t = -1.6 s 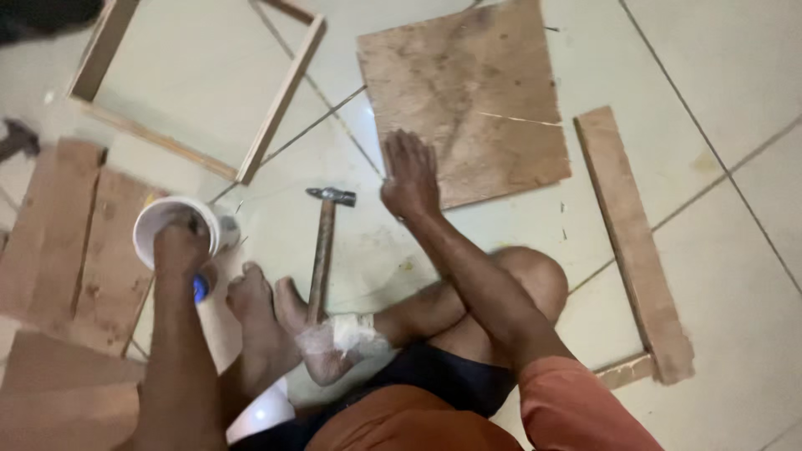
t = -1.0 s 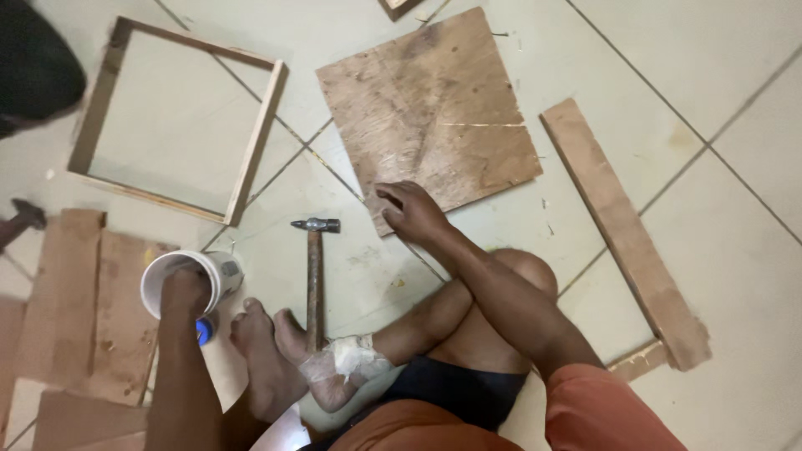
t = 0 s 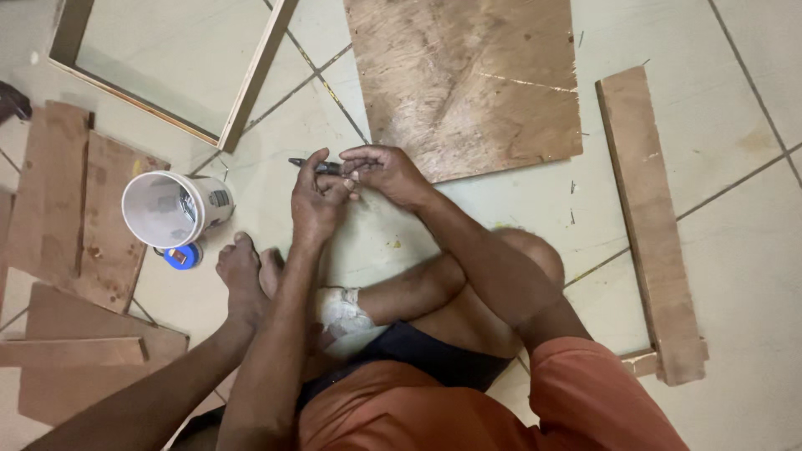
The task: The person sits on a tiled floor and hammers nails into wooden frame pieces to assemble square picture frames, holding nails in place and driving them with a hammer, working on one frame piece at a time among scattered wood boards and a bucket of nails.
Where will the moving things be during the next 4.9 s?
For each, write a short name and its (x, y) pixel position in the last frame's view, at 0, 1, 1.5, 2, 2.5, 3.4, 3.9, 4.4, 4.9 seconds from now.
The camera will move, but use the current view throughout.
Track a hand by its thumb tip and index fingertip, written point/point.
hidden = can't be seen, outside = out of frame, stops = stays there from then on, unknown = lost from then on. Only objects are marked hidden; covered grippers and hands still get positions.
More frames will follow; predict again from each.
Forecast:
wooden-handled hammer: (321, 175) (321, 175) (321, 175) (321, 175) (321, 175) (321, 175) (321, 175) (310, 210) (341, 188)
small metal nail: (347, 177) (383, 139) (401, 120) (400, 128) (398, 137) (389, 144) stops
left hand: (347, 183)/(323, 156) (341, 207)/(320, 175) (315, 218)/(302, 203) (320, 216)/(310, 203) (319, 221)/(310, 207) (336, 211)/(332, 195) (393, 166)/(375, 135) (322, 226)/(300, 206) (359, 228)/(343, 201)
right hand: (353, 175)/(343, 159) (353, 196)/(338, 187) (409, 121)/(411, 97) (401, 128)/(403, 122) (397, 139)/(398, 134) (391, 146)/(390, 126) (393, 147)/(391, 128) (387, 147)/(388, 130) (387, 147)/(385, 123)

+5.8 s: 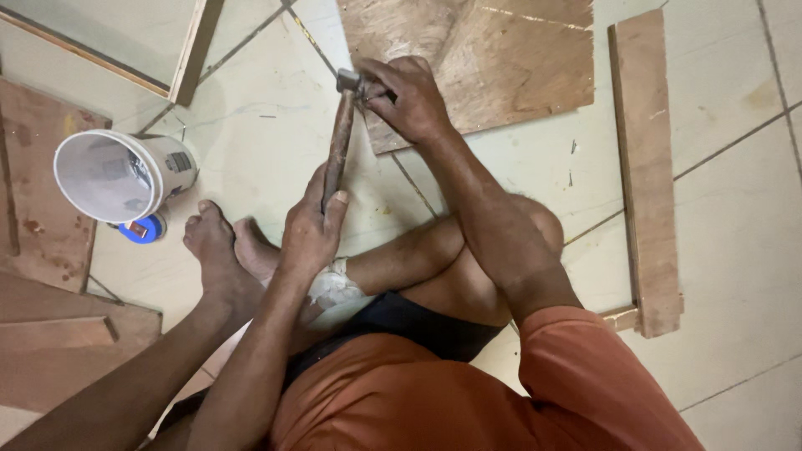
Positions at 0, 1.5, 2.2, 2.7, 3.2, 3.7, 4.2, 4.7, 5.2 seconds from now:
wooden-handled hammer: (338, 148) (340, 146) (301, 179) (301, 179) (301, 179) (301, 179) (301, 179) (301, 179) (265, 180)
small metal nail: hidden hidden hidden hidden hidden (305, 137) (346, 115) (373, 125) (372, 123)
left hand: (342, 190)/(326, 157) (333, 196)/(317, 163) (244, 198)/(229, 182) (166, 178)/(160, 173) (158, 185)/(153, 174) (284, 166)/(270, 150) (323, 154)/(310, 134) (276, 181)/(266, 173) (277, 188)/(260, 172)
right hand: (368, 101)/(359, 57) (407, 93)/(386, 31) (403, 89)/(379, 36) (397, 85)/(373, 40) (394, 79)/(372, 38) (322, 150)/(310, 127) (354, 125)/(350, 117) (377, 129)/(374, 123) (380, 126)/(375, 116)

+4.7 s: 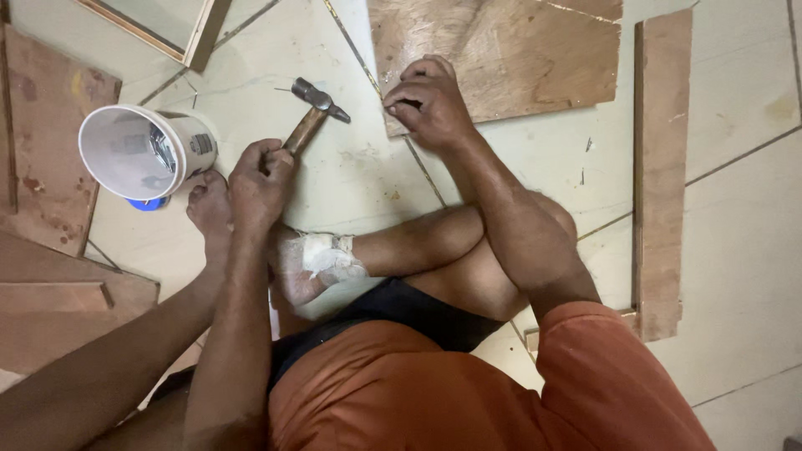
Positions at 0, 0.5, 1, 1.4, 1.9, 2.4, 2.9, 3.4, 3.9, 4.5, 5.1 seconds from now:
wooden-handled hammer: (298, 138) (290, 146) (313, 151) (363, 160) (371, 163) (339, 150) (361, 112) (365, 155) (363, 158) (374, 165) (360, 170)
left hand: (283, 156)/(273, 148) (285, 164)/(267, 146) (310, 189)/(300, 171) (353, 203)/(355, 183) (361, 200)/(356, 175) (357, 181)/(343, 166) (381, 148)/(377, 116) (355, 200)/(346, 179) (350, 211)/(345, 180) (360, 203)/(352, 181) (349, 204)/(344, 181)
right hand: (390, 110)/(387, 104) (393, 108)/(389, 97) (386, 107)/(384, 97) (391, 105)/(384, 84) (386, 107)/(383, 82) (415, 107)/(386, 50) (414, 105)/(387, 47) (426, 99)/(408, 30) (426, 98)/(408, 31) (426, 99)/(405, 34) (424, 99)/(400, 44)

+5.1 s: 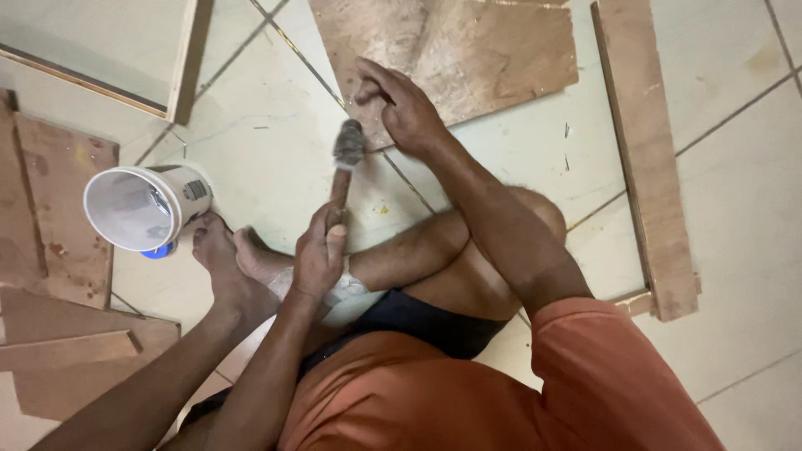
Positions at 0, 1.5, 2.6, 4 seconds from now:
wooden-handled hammer: (340, 190) (302, 127) stops
plywood-covered square frame: (445, 28) outside outside outside
left hand: (339, 222)/(333, 201) (359, 115)/(345, 115) (304, 68)/(296, 59) (323, 92)/(330, 75)
right hand: (397, 112)/(364, 65) (359, 77)/(337, 46) (335, 108)/(298, 109) (312, 179)/(313, 169)

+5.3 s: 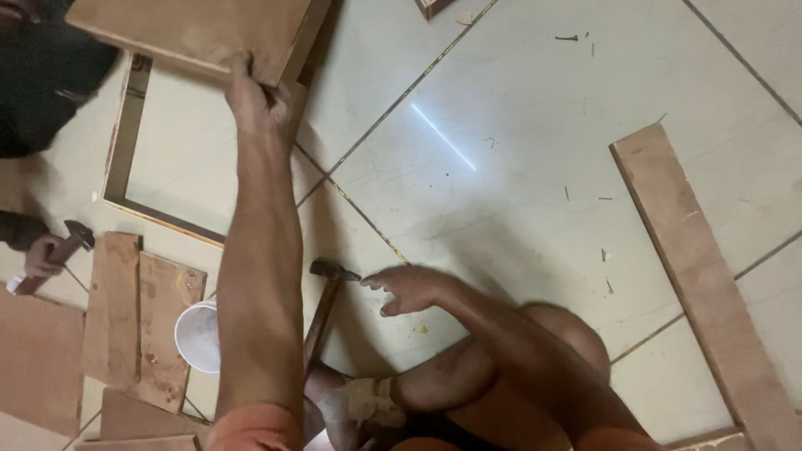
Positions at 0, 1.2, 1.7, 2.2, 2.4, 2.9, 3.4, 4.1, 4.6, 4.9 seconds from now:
plywood-covered square frame: (207, 19) (12, 134) stops
open square wooden frame: (194, 150) (272, 171) (428, 186) (477, 177) (478, 177) (459, 169) (458, 165) (450, 175) stops
square plywood sheet: (150, 420) (150, 420) (150, 420) (150, 420) (150, 420) (150, 420) (150, 420) (150, 420) (150, 420) (180, 426)
left hand: (236, 39)/(253, 34) (329, 217)/(326, 216) (437, 283)/(447, 272) (456, 269)/(463, 260) (428, 284)/(420, 265) (394, 279)/(407, 268) (402, 261)/(408, 258) (14, 307)/(30, 294) outside outside
right hand: (384, 315)/(363, 281) (400, 213)/(394, 191) (443, 180)/(447, 155) (433, 186)/(438, 159) (426, 190)/(430, 163) (418, 196)/(420, 171) (414, 204)/(415, 181) (458, 204)/(458, 182) (430, 259)/(422, 244) (417, 268)/(414, 259)

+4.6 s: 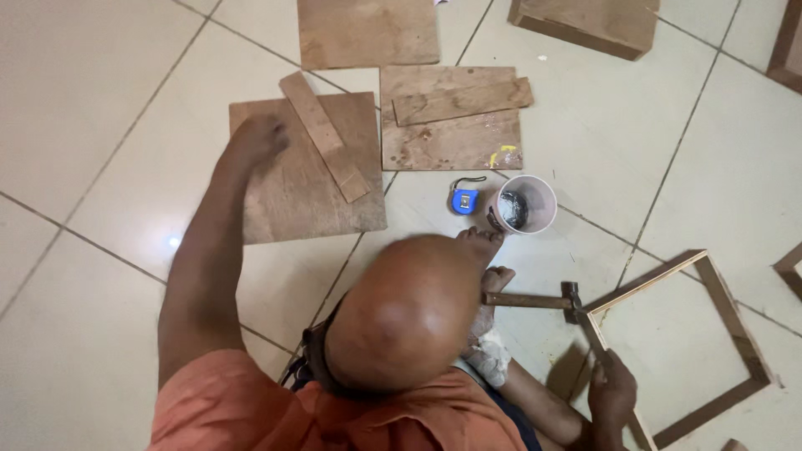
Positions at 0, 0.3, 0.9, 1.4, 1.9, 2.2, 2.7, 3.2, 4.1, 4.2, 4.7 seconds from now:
square plywood sheet: (308, 167) (310, 167) (326, 176) (344, 168) (344, 177) (346, 175) (328, 173) (351, 150) (353, 112) (411, 99) (674, 194)
left hand: (292, 140)/(284, 134) (254, 200)/(232, 194) (274, 186)/(266, 200) (295, 194)/(287, 207) (288, 246)/(290, 259) (326, 234)/(327, 247) (407, 226)/(402, 236) (472, 260)/(461, 264) (487, 270)/(478, 281) (492, 259)/(487, 254) (559, 305)/(548, 303)
right hand: (593, 358)/(599, 347) (588, 352)/(589, 345) (544, 342)/(547, 333) (536, 328)/(539, 318) (427, 238)/(439, 213) (415, 245)/(421, 224) (440, 223)/(443, 210) (443, 244)/(451, 232) (508, 316)/(516, 306) (500, 319)/(507, 309) (570, 405)/(588, 397)

